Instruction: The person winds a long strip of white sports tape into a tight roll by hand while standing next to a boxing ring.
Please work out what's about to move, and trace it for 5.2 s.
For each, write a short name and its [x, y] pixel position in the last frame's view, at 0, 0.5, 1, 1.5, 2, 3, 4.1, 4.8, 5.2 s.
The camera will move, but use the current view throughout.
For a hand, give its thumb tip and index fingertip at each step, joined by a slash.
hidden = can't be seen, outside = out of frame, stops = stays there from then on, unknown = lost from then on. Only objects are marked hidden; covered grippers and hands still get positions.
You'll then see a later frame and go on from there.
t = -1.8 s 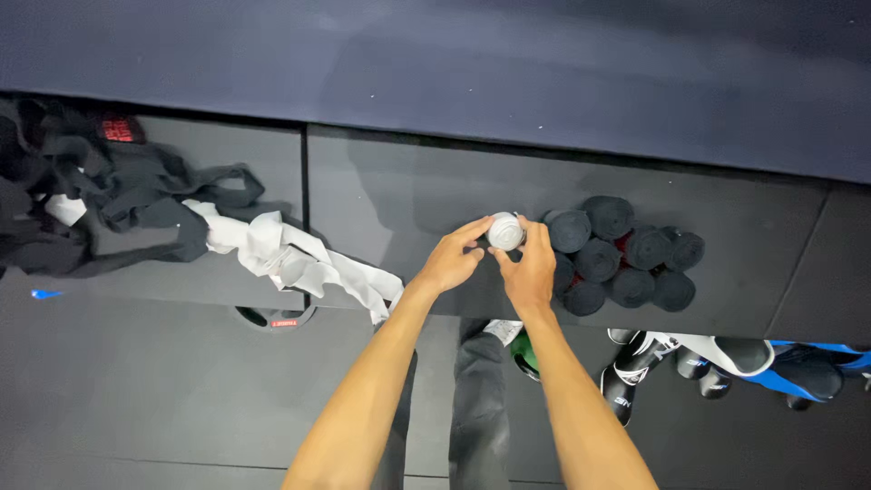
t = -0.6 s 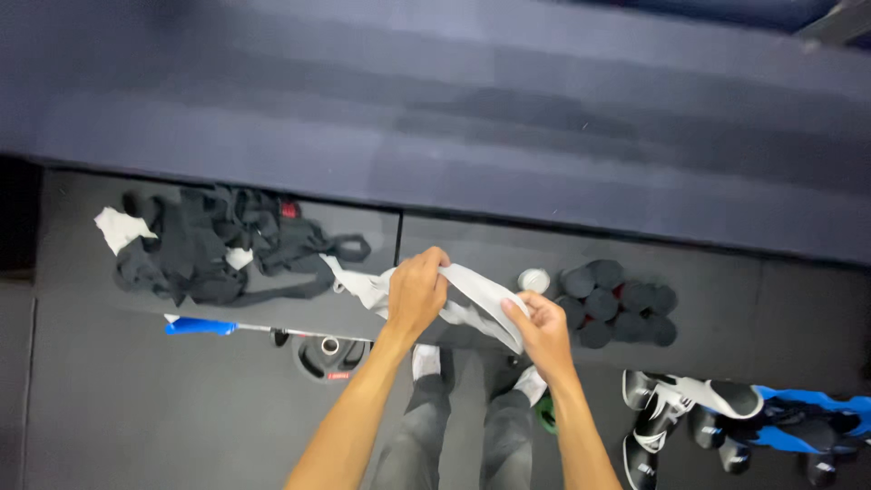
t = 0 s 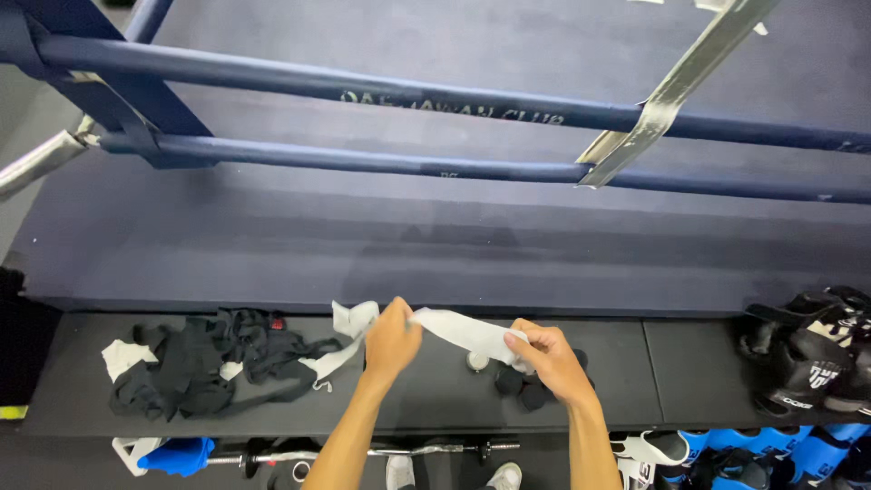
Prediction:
long loose white hand wrap: [456, 329] [508, 341] [557, 349] [519, 244] [566, 272] [578, 277] [550, 259] [523, 256] [552, 277]
left hand: [410, 324]/[407, 323] [478, 295]/[479, 306] [528, 337]/[548, 289] [443, 208]/[454, 206] [479, 267]/[473, 284] [564, 261]/[574, 274] [475, 170]/[509, 183] [459, 145]/[477, 155] [530, 230]/[536, 254]
right hand: [505, 333]/[520, 367] [520, 322]/[525, 334] [522, 292]/[512, 301] [583, 287]/[583, 293] [635, 195]/[679, 224] [571, 204]/[548, 223] [561, 285]/[548, 300] [565, 308]/[560, 330] [543, 270]/[545, 274]

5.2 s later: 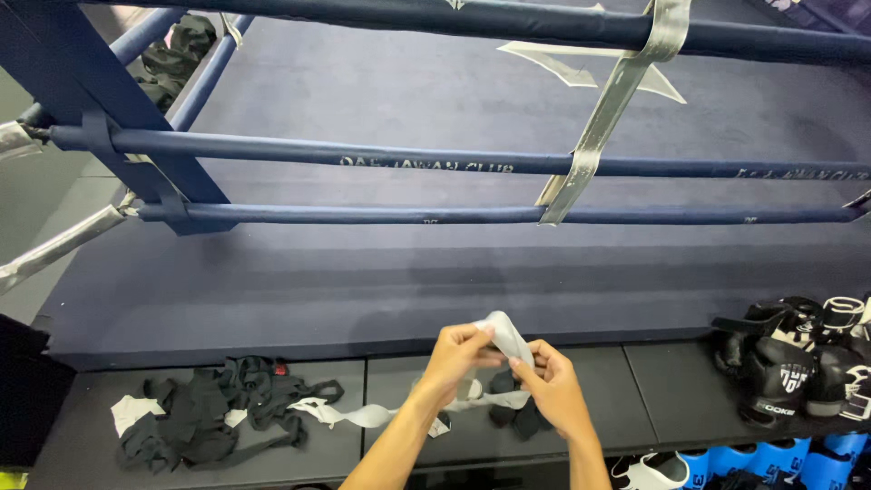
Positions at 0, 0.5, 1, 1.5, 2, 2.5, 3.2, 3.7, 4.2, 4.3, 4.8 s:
long loose white hand wrap: [506, 340] [481, 321] [475, 304] [485, 294] [496, 323] [511, 334] [555, 329] [549, 312] [528, 340] [537, 310] [476, 366]
left hand: [494, 328]/[502, 346] [459, 292]/[471, 299] [436, 251]/[454, 262] [473, 254]/[472, 254] [506, 287]/[488, 279] [494, 292]/[499, 316] [527, 365]/[529, 377] [559, 355]/[556, 380] [620, 294]/[619, 312] [599, 305]/[595, 327] [447, 386]/[445, 393]
right hand: [511, 360]/[513, 364] [498, 376]/[487, 375] [518, 392]/[545, 405] [527, 366]/[541, 387] [512, 345]/[511, 359] [520, 362]/[519, 373] [576, 300]/[568, 300] [572, 290]/[557, 291] [538, 372]/[527, 367] [538, 359]/[531, 364] [505, 331]/[493, 332]

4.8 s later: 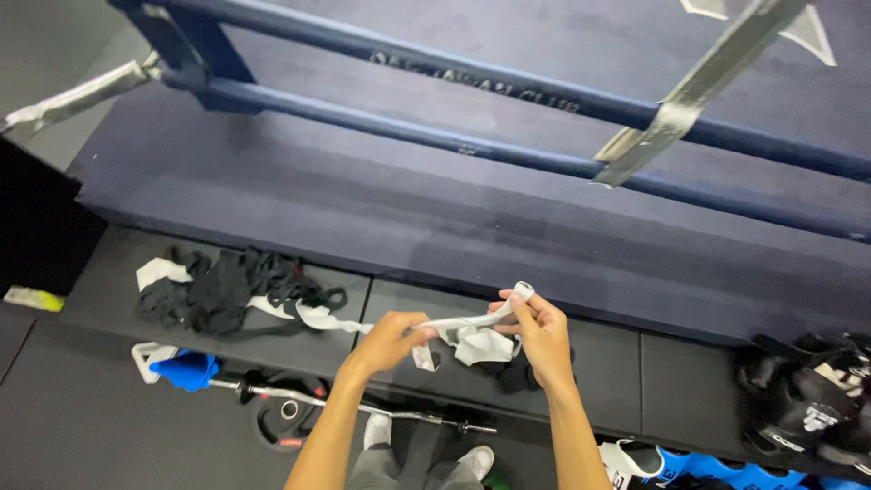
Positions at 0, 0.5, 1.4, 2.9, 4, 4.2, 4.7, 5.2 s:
long loose white hand wrap: [470, 324] [398, 322] [367, 318] [376, 324] [349, 330] [356, 331] [376, 333] [376, 332]
tangled pile of black hand wraps: [229, 290] [229, 290] [229, 290] [229, 290] [231, 286] [247, 292] [249, 287] [257, 283]
left hand: [435, 335]/[431, 340] [399, 330]/[392, 328] [334, 322]/[342, 323] [336, 331]/[337, 354] [362, 336]/[358, 336] [362, 335]/[355, 326] [278, 313]/[280, 309] [266, 304]/[256, 296]
right hand: [510, 297]/[498, 294] [401, 319]/[404, 328] [380, 324]/[377, 330] [361, 341]/[365, 353] [234, 253]/[234, 238] [307, 319]/[325, 297] [377, 335]/[383, 345] [316, 325]/[330, 306]

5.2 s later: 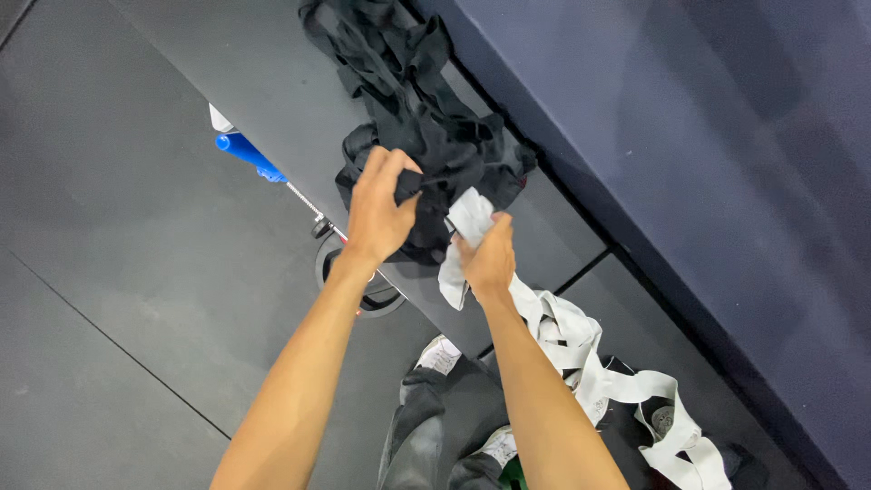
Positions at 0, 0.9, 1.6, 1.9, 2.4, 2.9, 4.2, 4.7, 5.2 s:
long loose white hand wrap: [538, 316] [572, 313] [599, 484] outside outside outside outside outside outside
left hand: [422, 192]/[415, 177] [465, 252]/[475, 192] [583, 467]/[551, 470] [527, 415]/[513, 409] outside outside outside outside outside
right hand: [459, 238]/[493, 220] [570, 330]/[574, 317] outside outside outside outside outside outside outside

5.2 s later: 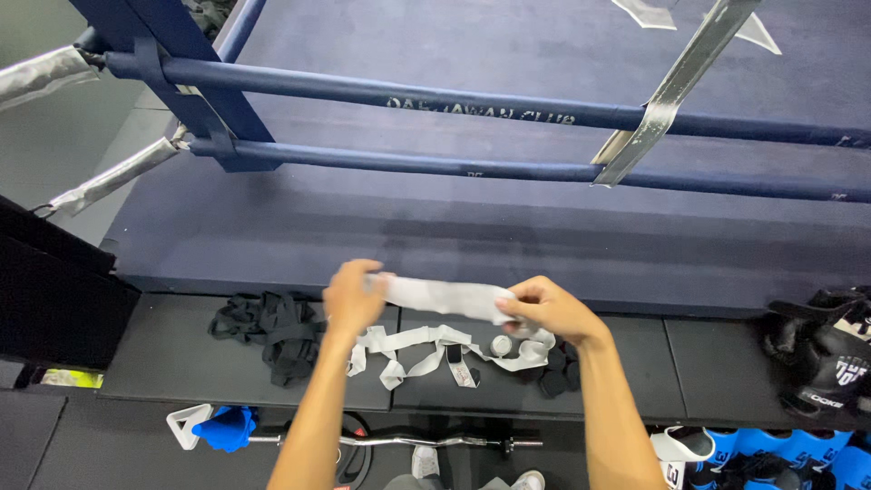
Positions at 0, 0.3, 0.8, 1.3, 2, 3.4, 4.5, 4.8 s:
long loose white hand wrap: [444, 298] [463, 310] [431, 262] [434, 296] [430, 292] [455, 319] [443, 307] [439, 317]
left hand: [384, 279]/[379, 266] [460, 301]/[458, 304] [382, 213]/[385, 223] [435, 281]/[437, 281] [434, 267]/[437, 263] [448, 298]/[435, 312] [416, 281]/[405, 298] [417, 292]/[419, 297]
right hand: [496, 310]/[493, 318] [476, 331]/[476, 325] [494, 311]/[474, 315] [444, 319]/[440, 311] [425, 311]/[427, 300] [465, 328]/[480, 336] [478, 325]/[490, 337] [469, 319]/[472, 332]

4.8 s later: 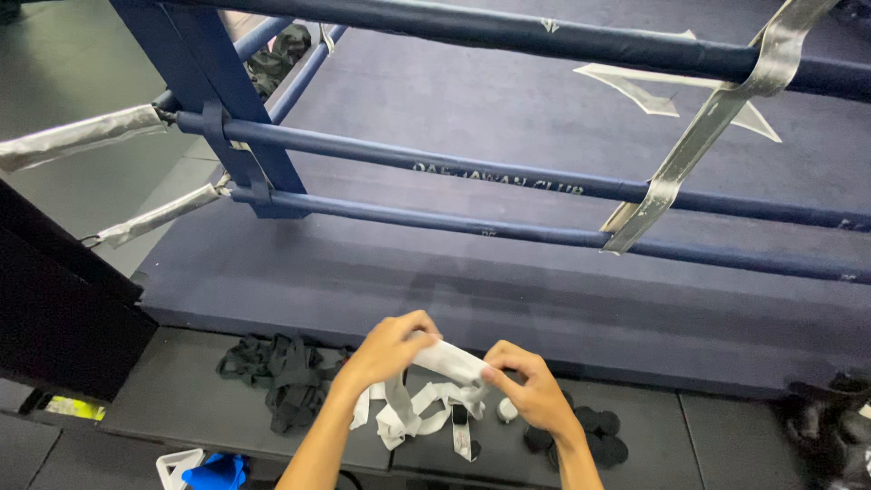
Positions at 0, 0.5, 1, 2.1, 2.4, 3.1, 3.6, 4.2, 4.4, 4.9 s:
long loose white hand wrap: [452, 365] [464, 383] [459, 381] [462, 352] [459, 340] [465, 354] [461, 352] [465, 383] [467, 386] [467, 363]
left hand: [432, 338]/[434, 344] [472, 369]/[457, 374] [469, 359]/[456, 368] [436, 310]/[427, 326] [412, 297]/[407, 312] [442, 305]/[439, 319] [448, 309]/[445, 322] [466, 342]/[474, 337] [485, 360]/[474, 371] [467, 337]/[452, 354]
right hand: [481, 369]/[483, 383] [476, 406]/[497, 412] [466, 398]/[475, 381] [495, 396]/[495, 401] [520, 383]/[525, 387] [489, 390]/[485, 362] [473, 372]/[470, 369] [475, 361]/[472, 377] [473, 363]/[468, 365] [504, 378]/[500, 388]

